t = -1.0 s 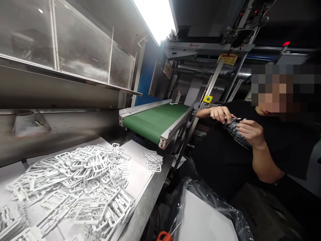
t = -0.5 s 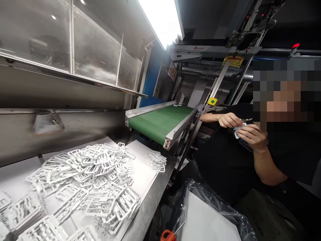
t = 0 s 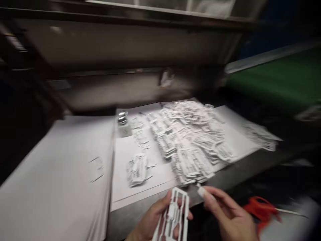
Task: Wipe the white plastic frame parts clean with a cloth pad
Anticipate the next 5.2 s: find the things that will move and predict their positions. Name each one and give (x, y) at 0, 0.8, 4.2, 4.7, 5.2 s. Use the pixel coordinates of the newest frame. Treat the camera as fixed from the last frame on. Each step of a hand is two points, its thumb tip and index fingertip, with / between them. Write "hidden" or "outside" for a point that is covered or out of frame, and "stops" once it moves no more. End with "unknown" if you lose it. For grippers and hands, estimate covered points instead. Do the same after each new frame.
bunch of white plastic frames: (173, 218) (156, 221) (135, 211) (145, 200) (145, 204)
small white cloth pad: (202, 193) (184, 192) hidden hidden (166, 187)
left hand: (172, 192)/(188, 209) (155, 188)/(170, 199) (137, 184)/(143, 184) (143, 181)/(144, 184) (150, 189)/(149, 190)
right hand: (202, 201)/(201, 193) (183, 198)/(181, 190) unknown

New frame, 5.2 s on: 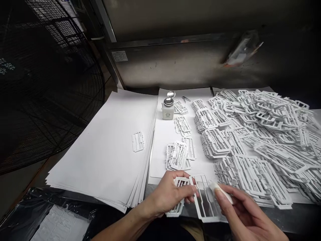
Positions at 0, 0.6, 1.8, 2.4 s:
bunch of white plastic frames: (193, 197) (192, 198) (195, 204) (193, 206)
small white cloth pad: (221, 192) (204, 184) (209, 188) (222, 193)
left hand: (203, 187)/(196, 184) (205, 195)/(201, 194) (203, 196)/(200, 196) (204, 194)/(197, 197)
right hand: (219, 190)/(222, 186) (205, 186)/(204, 178) (206, 186)/(205, 182) (220, 193)/(221, 187)

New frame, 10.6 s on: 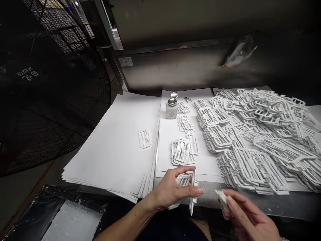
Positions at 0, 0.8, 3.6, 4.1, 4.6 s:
bunch of white plastic frames: (189, 189) (192, 190) (181, 183) (179, 185) (179, 189)
left hand: (204, 192)/(196, 169) (209, 200)/(199, 172) (183, 173)/(189, 159) (185, 168)/(186, 168) (174, 163)/(192, 173)

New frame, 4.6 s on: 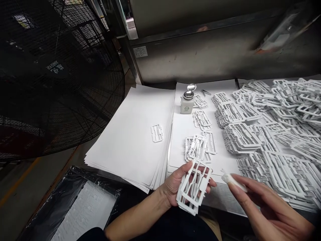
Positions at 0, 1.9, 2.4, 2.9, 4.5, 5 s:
bunch of white plastic frames: (194, 187) (193, 182) (195, 183) (184, 180) (193, 183) (191, 178)
small white cloth pad: (233, 182) (211, 204) (204, 206) (200, 210) (220, 218) (224, 195)
left hand: (189, 160)/(209, 173) (192, 161)/(206, 168) (194, 161)/(208, 167) (188, 158)/(194, 160) (194, 167)/(204, 157) (191, 165)/(199, 153)
right hand: (233, 188)/(235, 176) (208, 207)/(207, 199) (207, 197)/(205, 196) (199, 193)/(196, 197) (211, 189)/(207, 198) (225, 194)/(221, 191)

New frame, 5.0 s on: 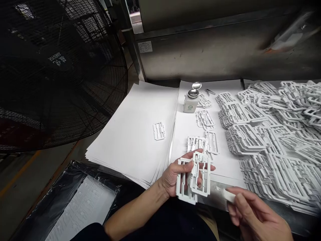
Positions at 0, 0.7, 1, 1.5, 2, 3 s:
bunch of white plastic frames: (194, 177) (198, 186) (195, 178) (198, 181) (192, 186) (195, 185)
small white cloth pad: (226, 195) (217, 164) (216, 177) (212, 207) (241, 183) hidden
left hand: (194, 164)/(202, 153) (201, 171)/(210, 168) (197, 164)/(203, 160) (202, 167)/(206, 163) (194, 164)/(211, 169) (196, 167)/(211, 168)
right hand: (228, 195)/(223, 191) (221, 171)/(218, 164) (222, 188)/(220, 182) (216, 200)/(212, 202) (237, 188)/(239, 176) unknown

